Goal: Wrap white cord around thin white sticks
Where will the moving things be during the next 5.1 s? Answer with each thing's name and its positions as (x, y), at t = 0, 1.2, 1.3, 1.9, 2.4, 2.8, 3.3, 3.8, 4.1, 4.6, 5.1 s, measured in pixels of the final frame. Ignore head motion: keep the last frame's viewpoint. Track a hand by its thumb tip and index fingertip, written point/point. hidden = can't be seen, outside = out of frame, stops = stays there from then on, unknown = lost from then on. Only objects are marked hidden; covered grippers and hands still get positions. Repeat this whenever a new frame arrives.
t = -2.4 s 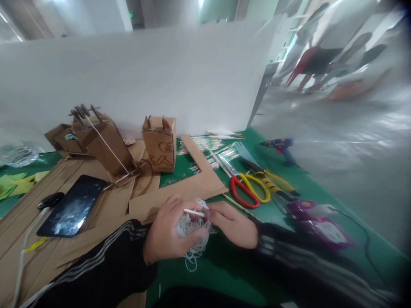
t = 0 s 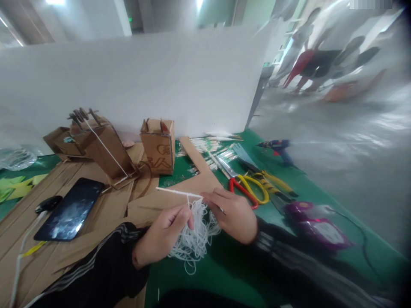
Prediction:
thin white stick: (193, 196) (191, 202) (191, 202) (191, 202) (190, 201) (190, 201) (188, 203) (186, 204) (185, 205) (183, 206) (181, 207)
left hand: (189, 208)/(190, 229) (184, 200)/(187, 199) (183, 200)/(186, 198) (182, 199)/(189, 198) (182, 199)/(190, 196) (184, 201)/(191, 197) (186, 201)/(192, 199) (188, 204)/(192, 201) (189, 206)/(193, 203) stops
right hand: (208, 200)/(199, 196) (208, 207)/(209, 214) (207, 208)/(206, 211) (209, 205)/(210, 211) (207, 207)/(208, 205) (207, 208)/(208, 205) (210, 204)/(209, 210) (207, 209)/(207, 207) (207, 209)/(206, 208) (208, 207)/(208, 214) (207, 210)/(206, 206)

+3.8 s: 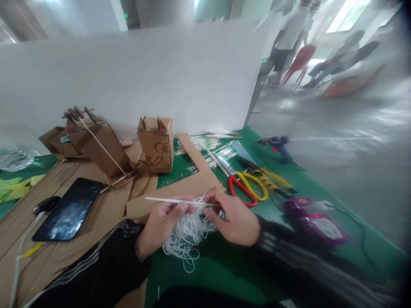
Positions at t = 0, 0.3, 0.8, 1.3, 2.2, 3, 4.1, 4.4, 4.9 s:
thin white stick: (185, 202) (183, 204) (181, 204) (179, 205) (176, 205) (172, 206) (168, 206) stops

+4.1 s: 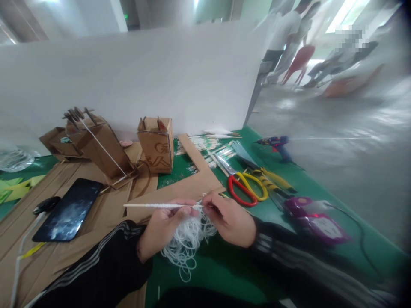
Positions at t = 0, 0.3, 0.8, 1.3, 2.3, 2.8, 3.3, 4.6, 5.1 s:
thin white stick: (168, 206) (167, 206) (165, 206) (163, 207) (161, 206) (161, 205) (160, 206) stops

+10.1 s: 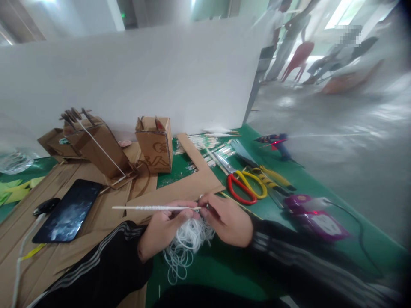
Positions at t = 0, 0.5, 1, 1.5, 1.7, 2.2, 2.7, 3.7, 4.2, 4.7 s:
thin white stick: (157, 208) (160, 209) (159, 210) (160, 213) (160, 213) (159, 219) (158, 223) (166, 237) (165, 239) (162, 248)
bundle of white cord: (186, 239) (187, 238) (187, 237) (188, 236) (188, 236) (186, 235) (188, 229) (198, 231) (196, 239) (197, 242)
left hand: (191, 211)/(195, 206) (192, 211)/(196, 207) (191, 209)/(194, 205) (189, 209)/(193, 206) (184, 203)/(193, 205) (183, 202)/(193, 202) (180, 201)/(187, 197) (194, 220)/(191, 202) (193, 221)/(191, 204) (193, 233)/(193, 214)
right hand: (204, 209)/(202, 210) (205, 208)/(205, 215) (204, 209)/(202, 209) (205, 205)/(205, 212) (205, 204)/(203, 209) (197, 221)/(194, 220) (193, 235)/(193, 208) (200, 208)/(200, 207) (196, 219)/(197, 217) (198, 214)/(203, 213)

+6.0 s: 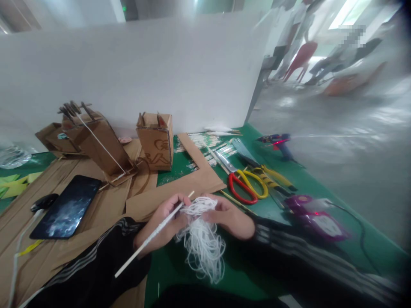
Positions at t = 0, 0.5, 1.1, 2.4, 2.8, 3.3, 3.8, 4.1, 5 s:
thin white stick: (156, 232) (154, 226) (150, 219) (164, 240) (164, 236) (162, 228) (161, 227) (165, 229) (151, 223)
bundle of white cord: (202, 234) (198, 233) (196, 233) (203, 240) (202, 241) (201, 242) (201, 240) (200, 234) (190, 231)
left hand: (192, 214)/(189, 208) (187, 207)/(186, 203) (183, 202)/(182, 204) (190, 217)/(191, 203) (192, 217)/(193, 205) (193, 218)/(194, 208) (188, 204)/(192, 206) (188, 202)/(191, 202) (188, 211)/(186, 217)
right hand: (200, 216)/(199, 210) (196, 214)/(200, 213) (197, 209)/(199, 212) (203, 222)/(193, 217) (201, 228)/(191, 219) (199, 227)/(195, 225) (201, 228)/(201, 224) (200, 217)/(201, 211) (201, 205)/(203, 205)

